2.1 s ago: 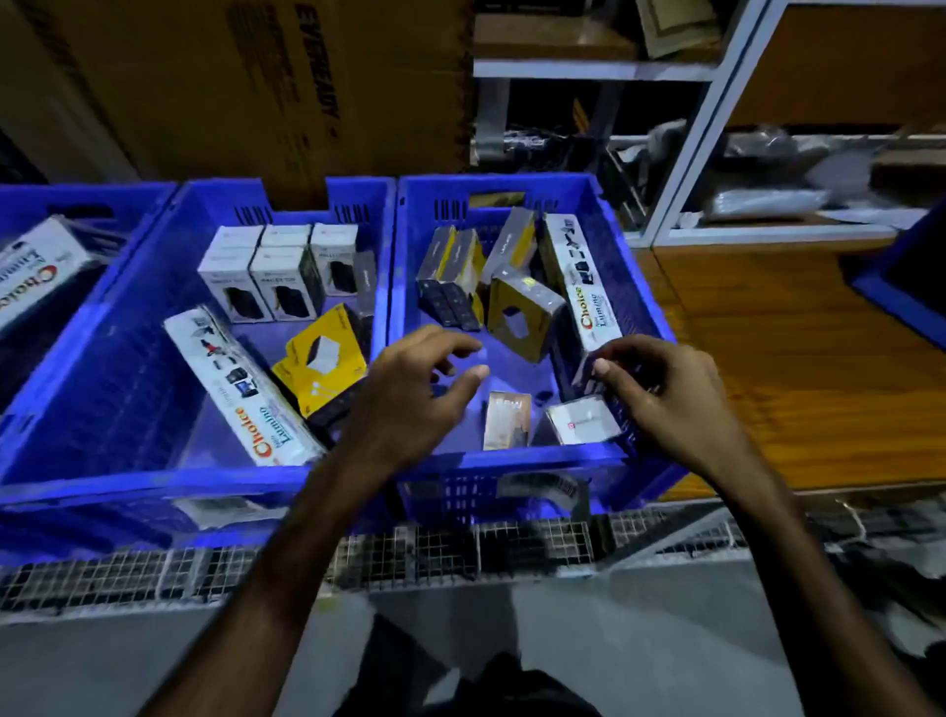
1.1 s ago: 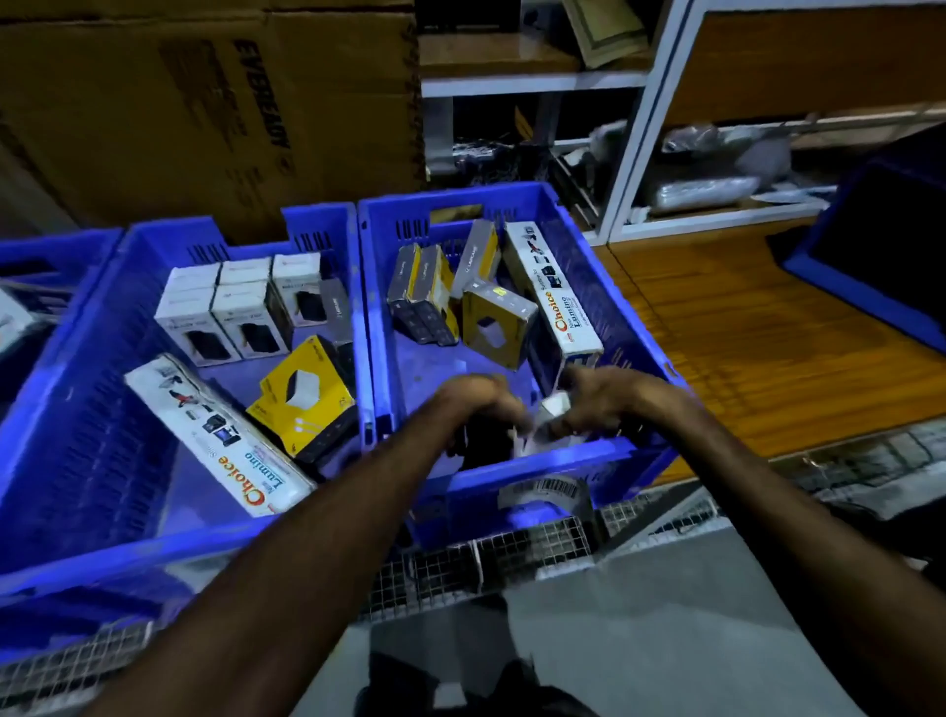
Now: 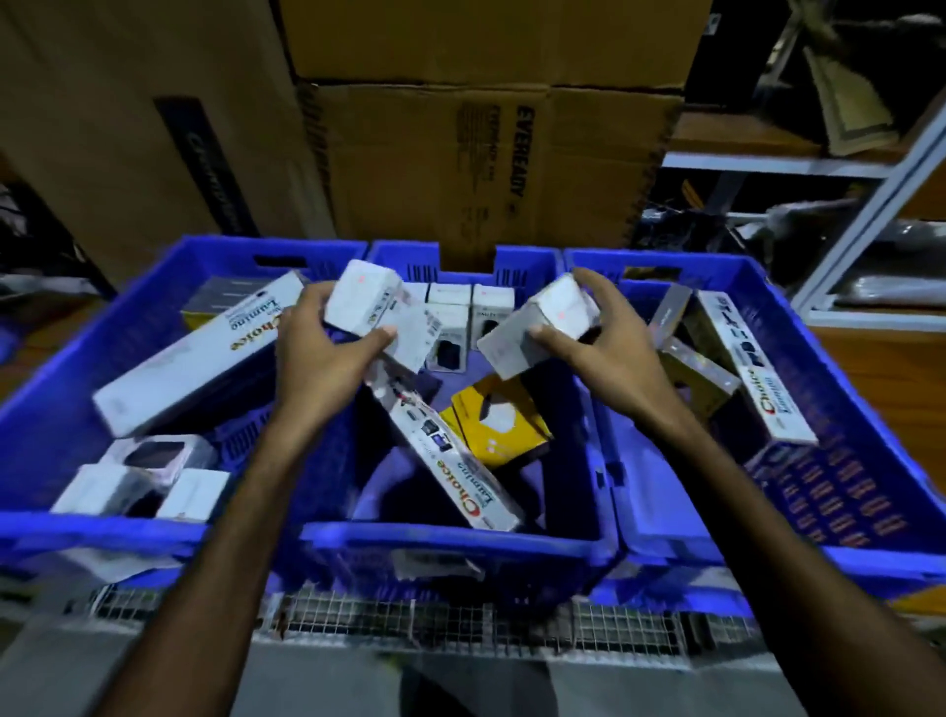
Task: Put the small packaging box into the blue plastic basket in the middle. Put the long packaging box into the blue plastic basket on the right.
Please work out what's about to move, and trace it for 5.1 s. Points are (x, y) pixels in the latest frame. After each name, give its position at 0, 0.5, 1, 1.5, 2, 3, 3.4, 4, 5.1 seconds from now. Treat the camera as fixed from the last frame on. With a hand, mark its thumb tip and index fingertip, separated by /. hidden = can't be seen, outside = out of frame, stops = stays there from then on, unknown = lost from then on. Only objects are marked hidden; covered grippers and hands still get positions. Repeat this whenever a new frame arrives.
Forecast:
small white charger box: (381, 313) (433, 334) (450, 366) stops
small white charger box: (537, 328) (489, 329) (493, 342) stops
long Choice extension socket box: (443, 451) (443, 451) (443, 451) (420, 435) (427, 417) (758, 345) (737, 456) (809, 471) (809, 471)
left hand: (392, 329)/(352, 290) (413, 320)/(397, 273) (426, 411)/(423, 392) (387, 410)/(386, 400) (378, 398)/(379, 393) (578, 439)/(577, 435) (587, 438)/(586, 430) (596, 446)/(590, 438) (678, 336)/(666, 282)
right hand: (535, 327)/(570, 277) (480, 321)/(505, 281) (538, 400)/(537, 389) (421, 496)/(434, 418) (435, 450)/(444, 386) (764, 394)/(799, 317) (765, 507)/(719, 438) (730, 426)/(722, 397) (711, 394)/(733, 379)

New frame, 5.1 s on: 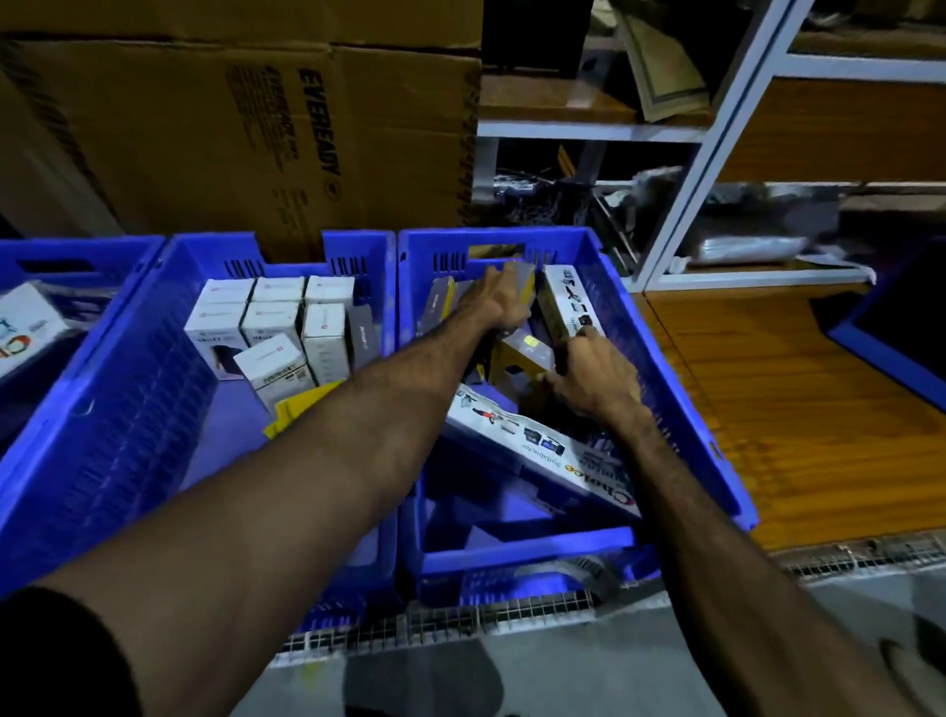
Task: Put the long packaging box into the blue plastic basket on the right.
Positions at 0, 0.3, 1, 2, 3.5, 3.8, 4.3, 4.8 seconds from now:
long Choice extension socket box: (27, 337) (27, 337) (27, 337) hidden outside outside (377, 279) (561, 320)
yellow and grey box: (516, 287) (508, 277) (99, 391) outside outside stops
yellow and grey box: (522, 367) (533, 361) (306, 332) outside outside hidden hidden hidden
left hand: (517, 315)/(505, 259) (503, 293)/(489, 271) (44, 425)/(55, 408) outside outside outside (254, 394)/(275, 394) (401, 414)/(409, 432)
right hand: (541, 374)/(564, 356) (546, 350)/(565, 349) (363, 346)/(370, 356) outside outside/(4, 185) outside/(145, 225) (365, 343)/(442, 282) (554, 327)/(601, 277)

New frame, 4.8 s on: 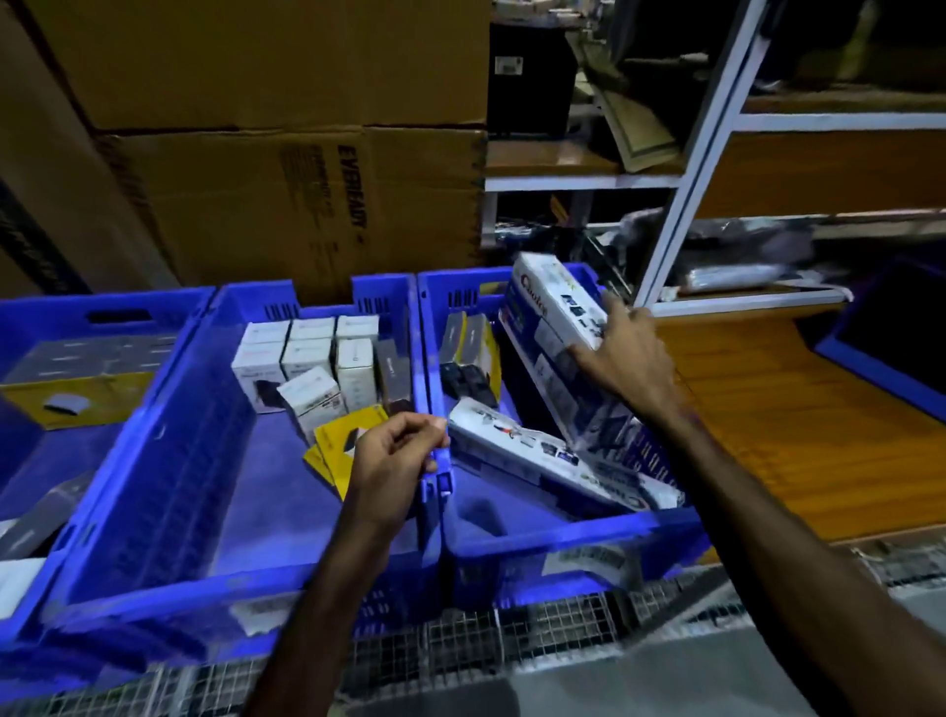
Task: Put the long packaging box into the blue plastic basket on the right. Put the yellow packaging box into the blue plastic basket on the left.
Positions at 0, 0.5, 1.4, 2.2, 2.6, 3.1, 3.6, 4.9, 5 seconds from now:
long Choice extension socket box: (569, 340) (576, 358) stops
yellow and grey box: (454, 347) (454, 347) (467, 351) (470, 317) (439, 272) (368, 317) (248, 365) outside outside
yellow and grey box: (479, 352) (479, 352) (479, 352) (500, 328) (533, 291) (486, 323) (398, 352) (92, 406) (106, 403)
left hand: (439, 421)/(447, 436) (482, 415)/(478, 417) (461, 335)/(458, 326) (486, 294)/(465, 296) (412, 260)/(411, 267) (327, 317)/(334, 322) (197, 392)/(203, 393) outside outside
right hand: (563, 345)/(601, 301) (520, 384)/(522, 371) (489, 362)/(511, 354) (507, 315)/(525, 333) (557, 311)/(546, 320) (521, 358)/(508, 358) (422, 394)/(425, 403) (61, 382)/(53, 338) (56, 388)/(58, 355)

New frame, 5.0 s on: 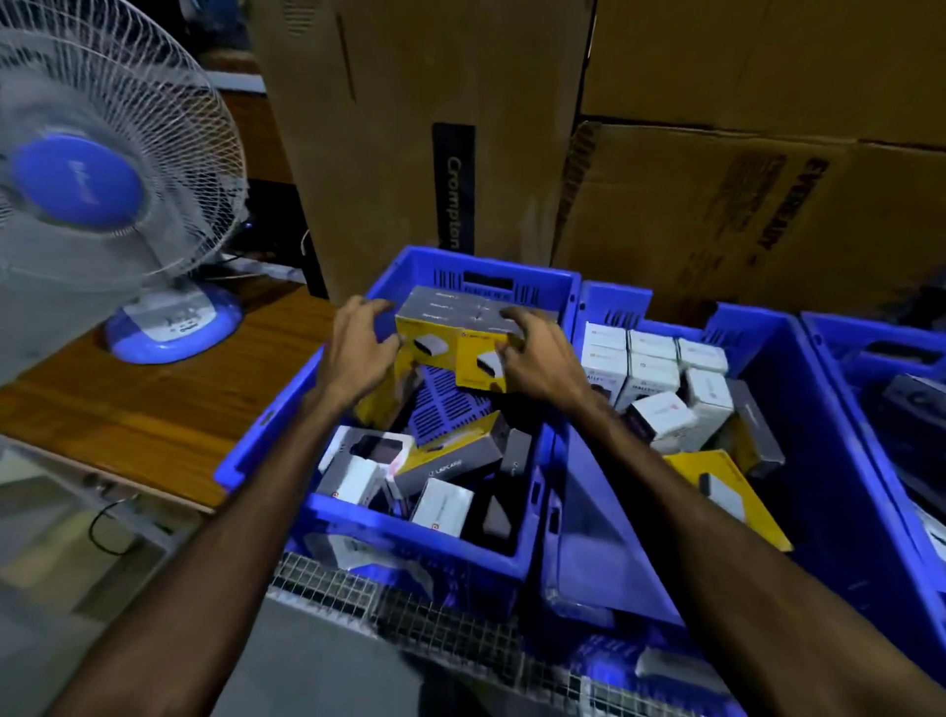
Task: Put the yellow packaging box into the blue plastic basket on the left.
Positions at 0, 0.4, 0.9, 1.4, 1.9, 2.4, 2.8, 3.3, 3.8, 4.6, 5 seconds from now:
small white charger box: (352, 480) (352, 480) (352, 480) (363, 472) (337, 425) (368, 358) (545, 415) (641, 466) (618, 536) stops
small white charger box: (370, 449) (370, 449) (370, 449) (386, 444) (388, 464) (478, 333) (708, 462) (712, 565) (746, 621) stops
yellow and grey box: (727, 500) (727, 500) (727, 500) (727, 500) (727, 500) (727, 500) (727, 500) (727, 500) (727, 500) (754, 500) (734, 497)
left hand: (397, 339)/(391, 311) (380, 425)/(383, 410) (353, 432)/(365, 423) (375, 490)/(353, 453) (330, 418)/(312, 376) (324, 381)/(321, 365) (503, 433)/(488, 412) (660, 464)/(656, 399) (680, 474)/(676, 433) (743, 554)/(737, 461) (711, 538)/(720, 457)
right hand: (505, 345)/(501, 314) (504, 405)/(498, 402) (369, 446)/(397, 445) (381, 475)/(395, 442) (376, 481)/(376, 442) (492, 337)/(479, 352) (721, 490)/(721, 478) (737, 600)/(748, 519) (755, 550)/(739, 482) (777, 438)/(787, 430) (761, 435)/(774, 427)

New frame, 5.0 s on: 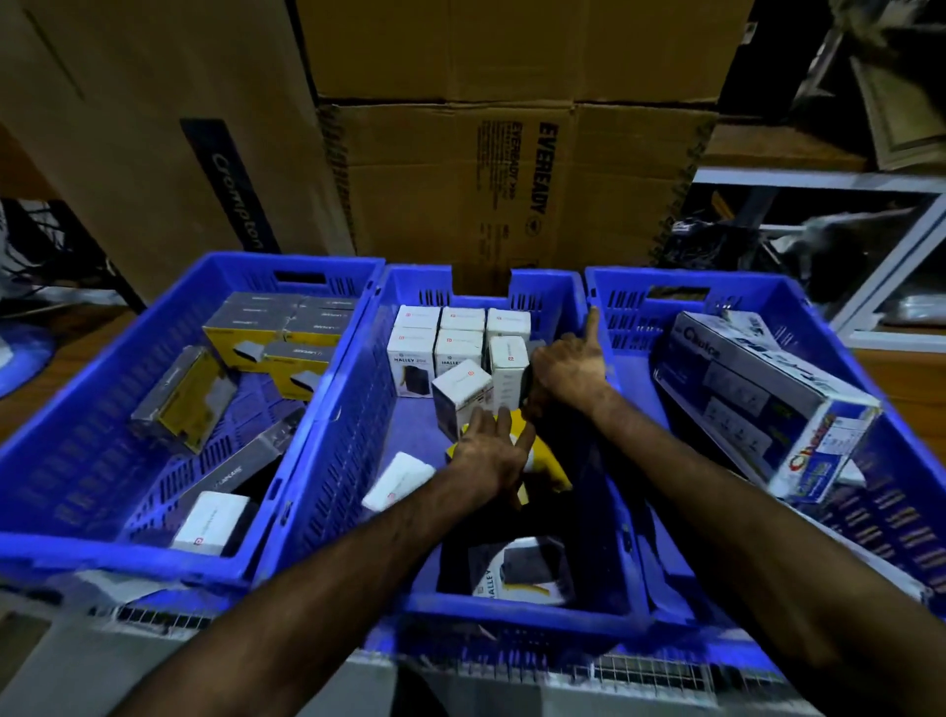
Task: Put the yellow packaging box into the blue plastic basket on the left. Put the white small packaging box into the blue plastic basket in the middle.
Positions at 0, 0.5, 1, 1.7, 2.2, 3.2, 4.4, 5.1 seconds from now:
small white charger box: (213, 523) (213, 523) (213, 523) (213, 523) (213, 523) (162, 482) (493, 424) (500, 397)
yellow and grey box: (525, 451) (484, 426) (362, 395) (146, 377) (177, 422) stops
yellow and grey box: (540, 377) (541, 382) (513, 352) (214, 380) (228, 464) stops
left hand: (514, 493)/(521, 416) (484, 485)/(479, 368) (301, 386)/(377, 361) (126, 410)/(154, 367) (140, 462)/(155, 439) (157, 480)/(145, 441) (342, 486)/(341, 472) (408, 482)/(406, 455)
right hand: (543, 389)/(554, 380) (535, 339)/(566, 335) (551, 375)/(549, 365) (224, 369)/(256, 321) (262, 423)/(250, 412) (323, 464)/(300, 448) (513, 414)/(514, 391) (477, 510)/(508, 457)

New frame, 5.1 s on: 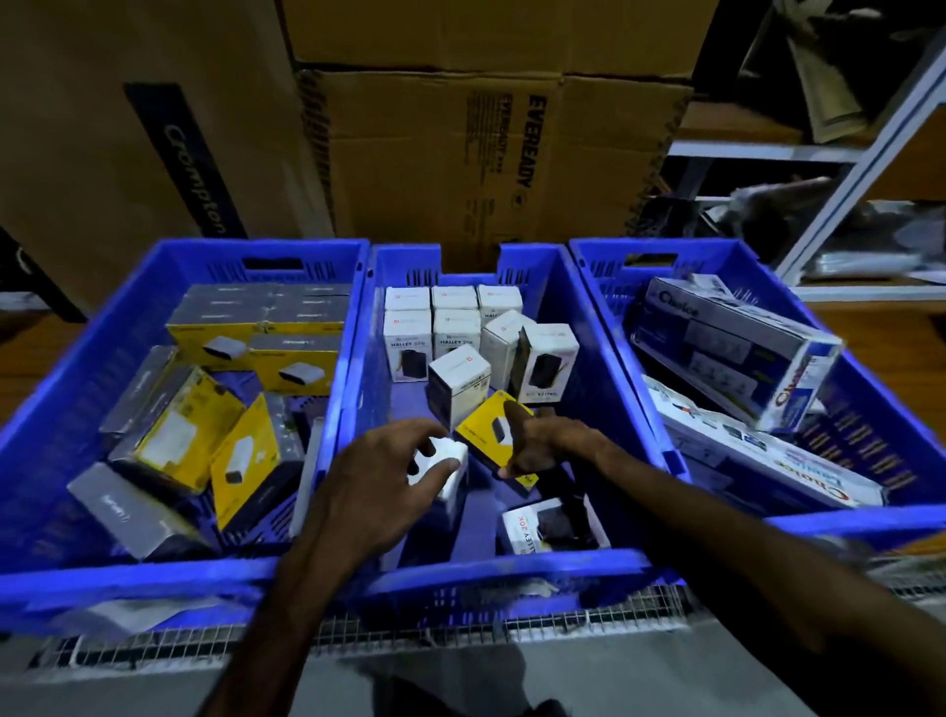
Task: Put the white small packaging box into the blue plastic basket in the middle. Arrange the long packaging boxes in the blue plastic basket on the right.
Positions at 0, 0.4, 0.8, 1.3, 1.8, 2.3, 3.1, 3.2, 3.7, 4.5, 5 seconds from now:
long Choice extension socket box: (735, 350) (735, 350) (735, 350) (735, 350) (735, 350) (735, 350) (735, 350) (735, 350) (735, 350) (735, 350) (783, 340)
yellow and grey box: (501, 436) (491, 429) (518, 412) (417, 356) (244, 352) (225, 385) (225, 385) (225, 385) (225, 385) (225, 385) hidden
left hand: (461, 457)/(448, 432) (451, 442)/(438, 427) (429, 414)/(433, 416) (316, 460)/(322, 452) (158, 479)/(161, 475) (185, 486)/(194, 477) (343, 604)/(356, 556) (340, 592)/(353, 550) (561, 593)/(542, 541) (788, 481)/(777, 449) (778, 408)/(762, 376)
right hand: (502, 481)/(520, 427) (501, 472)/(518, 440) (527, 409)/(521, 429) (413, 356)/(408, 378) (203, 309)/(230, 352) (262, 344)/(252, 343) (454, 517)/(441, 501) (454, 519)/(436, 496) (629, 504)/(610, 490) (857, 419)/(863, 372) (768, 369)/(825, 324)

